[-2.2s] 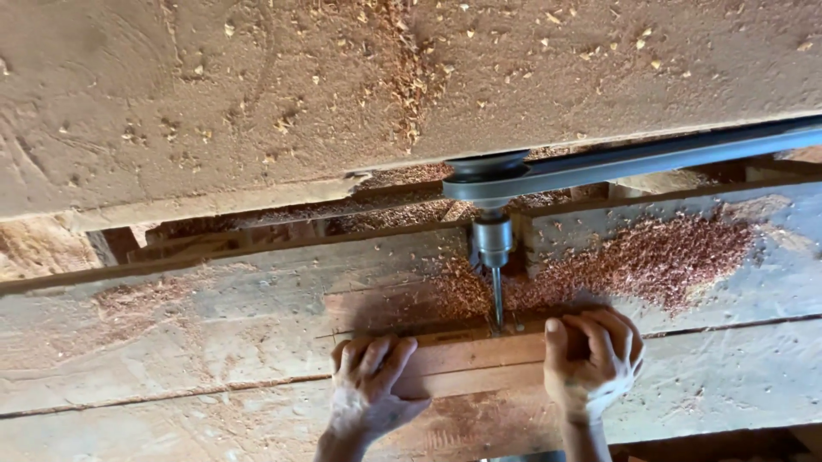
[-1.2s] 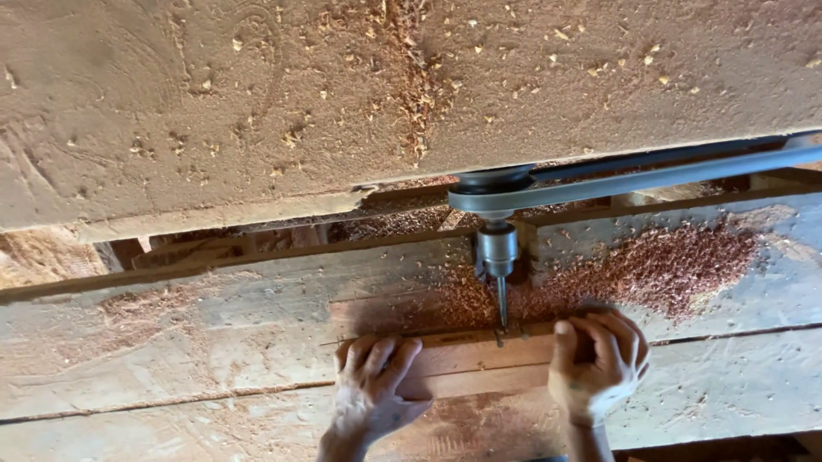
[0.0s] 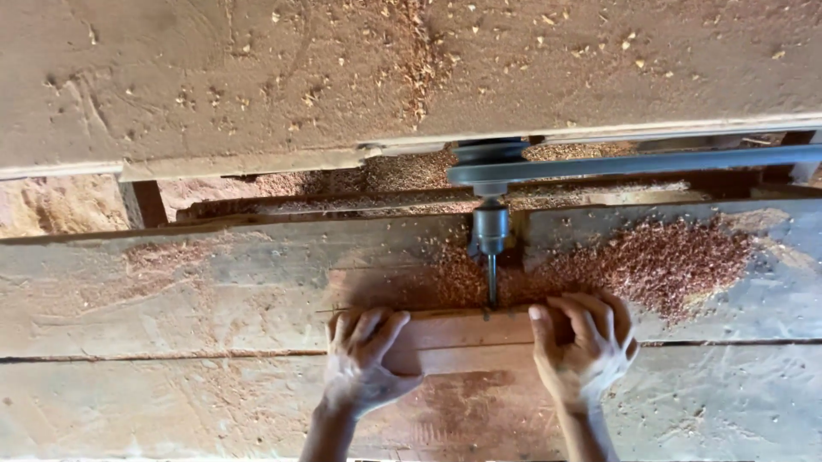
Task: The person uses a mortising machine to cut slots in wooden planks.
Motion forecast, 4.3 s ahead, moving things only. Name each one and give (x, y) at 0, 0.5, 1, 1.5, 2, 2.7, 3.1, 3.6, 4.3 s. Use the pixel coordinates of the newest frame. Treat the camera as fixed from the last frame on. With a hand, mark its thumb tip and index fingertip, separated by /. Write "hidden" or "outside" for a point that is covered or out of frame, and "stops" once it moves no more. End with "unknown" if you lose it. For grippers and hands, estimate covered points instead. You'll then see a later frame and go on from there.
right hand: (540, 301)/(558, 301) (545, 313)/(557, 316) (547, 304)/(556, 308) (543, 291)/(550, 298) (558, 314)/(562, 311) (550, 293)/(554, 298) (549, 317)/(559, 314) (538, 309)/(551, 313) (533, 304)/(543, 311)

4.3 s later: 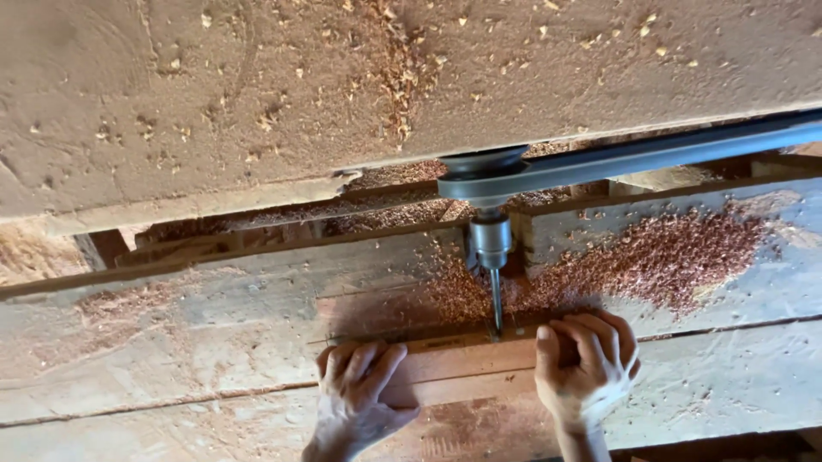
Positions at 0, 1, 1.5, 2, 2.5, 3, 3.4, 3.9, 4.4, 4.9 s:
left hand: (412, 399)/(400, 349) (410, 389)/(397, 342) (415, 393)/(403, 342) (408, 405)/(393, 349) (400, 404)/(395, 352) (398, 397)/(394, 349) stops

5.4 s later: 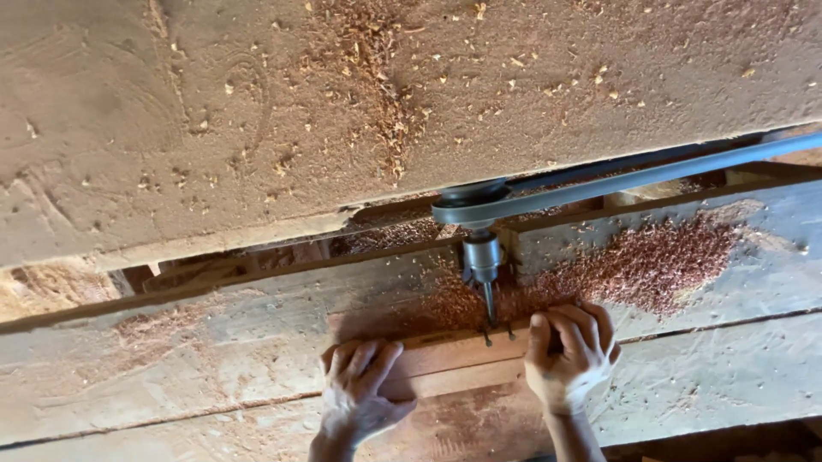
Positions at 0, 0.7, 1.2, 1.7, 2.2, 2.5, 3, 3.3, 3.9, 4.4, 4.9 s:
reddish wooden plank with slots: (462, 362) (475, 372) (475, 366) (475, 369) (477, 363) (473, 366) (469, 364) (474, 378) (473, 375) (476, 367) (474, 367)
left hand: (404, 389)/(397, 347) (412, 401)/(405, 349) (410, 396)/(403, 348) (411, 393)/(404, 347) (413, 393)/(404, 346) (412, 392)/(402, 345) (408, 393)/(399, 345) (415, 406)/(403, 360) stops
right hand: (543, 311)/(545, 317) (555, 327)/(560, 334) (553, 319)/(559, 326) (556, 319)/(558, 326) (559, 316)/(564, 324) (556, 318)/(557, 323) (550, 315)/(551, 323) (548, 326)/(554, 332) (541, 328)/(553, 334) (549, 312)/(558, 321) (545, 313)/(552, 323)

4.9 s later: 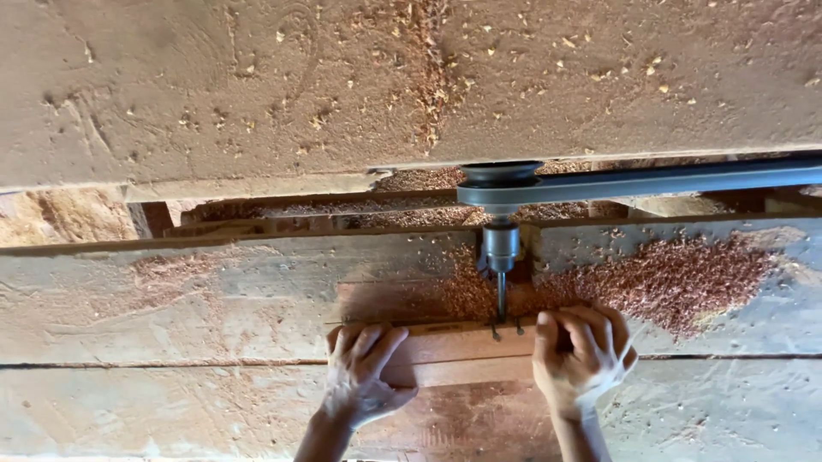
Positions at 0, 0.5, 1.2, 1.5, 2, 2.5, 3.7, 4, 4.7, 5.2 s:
reddish wooden plank with slots: (471, 354) (472, 348) (472, 346) (470, 346) (464, 351) (467, 354) (473, 355) (472, 375) (465, 368) (466, 361)
left hand: (406, 382)/(401, 332) (409, 374)/(402, 324) (410, 372)/(403, 323) (408, 373)/(401, 322) (400, 370)/(394, 325) (404, 377)/(393, 326) (408, 374)/(404, 323) (413, 392)/(399, 360) (400, 390)/(390, 340) (396, 380)/(392, 330)
right hand: (551, 308)/(556, 319) (558, 304)/(560, 315) (554, 301)/(558, 312) (554, 299)/(557, 311) (550, 308)/(549, 320) (550, 312)/(555, 317) (564, 325)/(566, 322) (561, 367)/(589, 346) (542, 336)/(568, 337) (542, 327)/(568, 328)

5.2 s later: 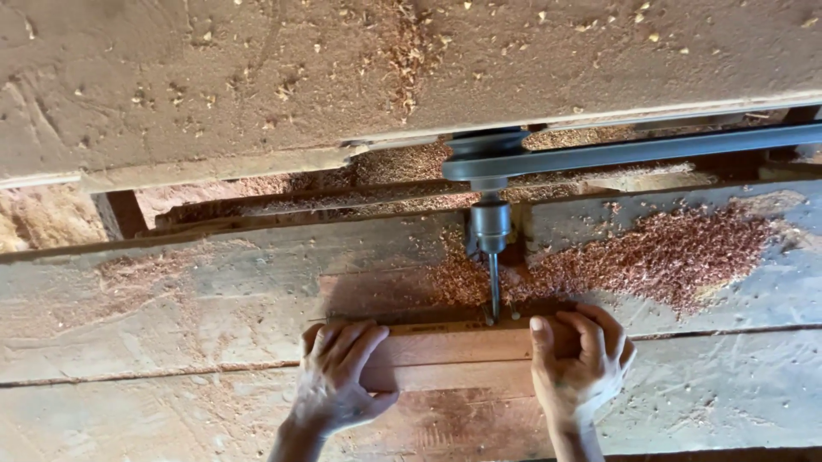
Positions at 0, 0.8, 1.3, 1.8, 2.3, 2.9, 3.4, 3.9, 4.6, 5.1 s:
right hand: (538, 319)/(565, 319) (540, 310)/(564, 314) (542, 308)/(561, 310) (547, 304)/(558, 307) (562, 301)/(559, 303) (554, 307)/(551, 296) (554, 318)/(551, 316) (555, 297)/(549, 301) (553, 318)/(557, 321) (552, 304)/(551, 309)

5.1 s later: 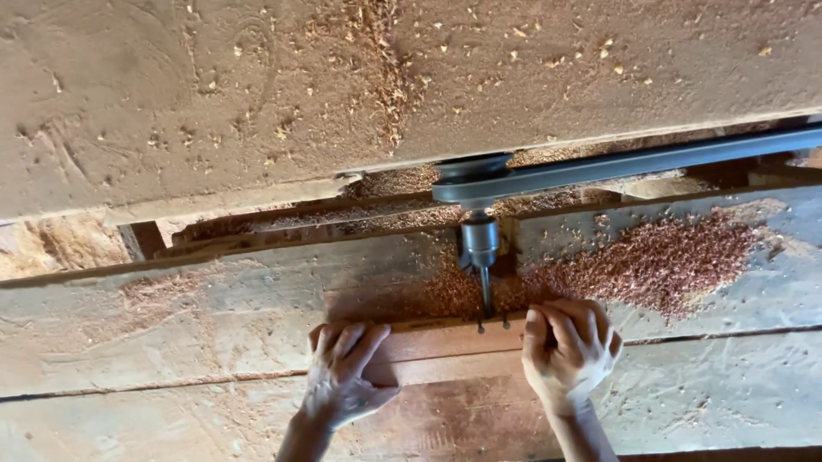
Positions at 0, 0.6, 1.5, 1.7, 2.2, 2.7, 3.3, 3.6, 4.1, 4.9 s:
reddish wooden plank with slots: (456, 353) (455, 351) (461, 354) (460, 353) (454, 379) (443, 375) (440, 370) (438, 369) (433, 358) (423, 355)
left hand: (392, 384)/(383, 330) (392, 380)/(381, 330) (408, 389)/(387, 331) (393, 380)/(382, 329) (406, 413)/(371, 377) (377, 402)/(363, 353) (375, 398)/(361, 348) (373, 402)/(366, 348) (370, 396)/(366, 343) (358, 384)/(354, 338)
right hand: (538, 307)/(538, 313) (542, 304)/(544, 304) (540, 323)/(545, 321) (540, 320)/(544, 319) (538, 362)/(561, 348) (534, 348)/(536, 342) (526, 340)/(535, 335) (522, 333)/(533, 334) (518, 322)/(527, 323) (510, 318)/(518, 321)

